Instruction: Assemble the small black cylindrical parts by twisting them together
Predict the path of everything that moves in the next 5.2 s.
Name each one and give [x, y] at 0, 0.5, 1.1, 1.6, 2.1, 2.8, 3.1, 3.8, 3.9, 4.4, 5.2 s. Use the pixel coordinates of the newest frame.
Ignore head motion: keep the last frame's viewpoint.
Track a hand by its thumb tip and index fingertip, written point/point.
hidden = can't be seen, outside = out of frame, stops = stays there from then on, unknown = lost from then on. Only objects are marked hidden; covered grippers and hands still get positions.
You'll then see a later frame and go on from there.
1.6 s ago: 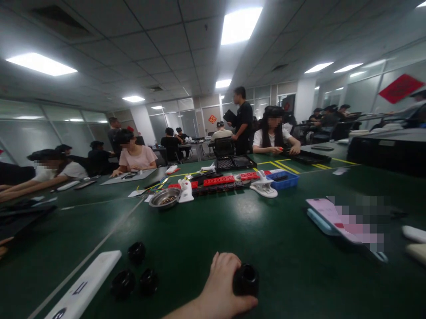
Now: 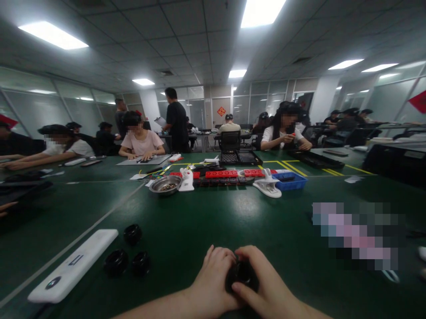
right hand: [243, 285]/[234, 257] [244, 285]/[234, 256] [244, 282]/[235, 251] [246, 288]/[233, 255] [245, 283]/[235, 252] [252, 290]/[234, 253] [244, 283]/[235, 257] [248, 289]/[232, 256] stops

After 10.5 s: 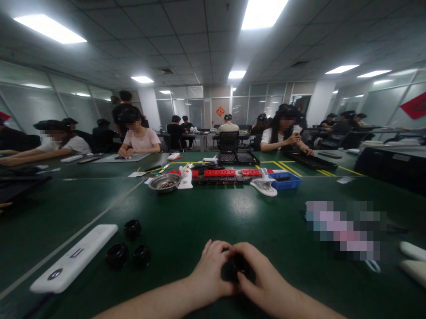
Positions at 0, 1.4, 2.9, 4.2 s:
right hand: [244, 276]/[229, 255] [239, 268]/[233, 248] [242, 270]/[234, 245] [244, 275]/[232, 247]

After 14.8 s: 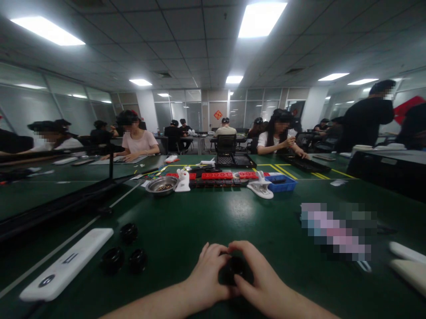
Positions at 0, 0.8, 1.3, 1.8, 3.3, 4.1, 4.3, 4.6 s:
right hand: [243, 279]/[229, 250] [239, 279]/[229, 252] [240, 277]/[230, 253] [238, 276]/[230, 253] [237, 270]/[233, 243] [243, 280]/[228, 244] [238, 276]/[231, 241] [243, 281]/[227, 249]

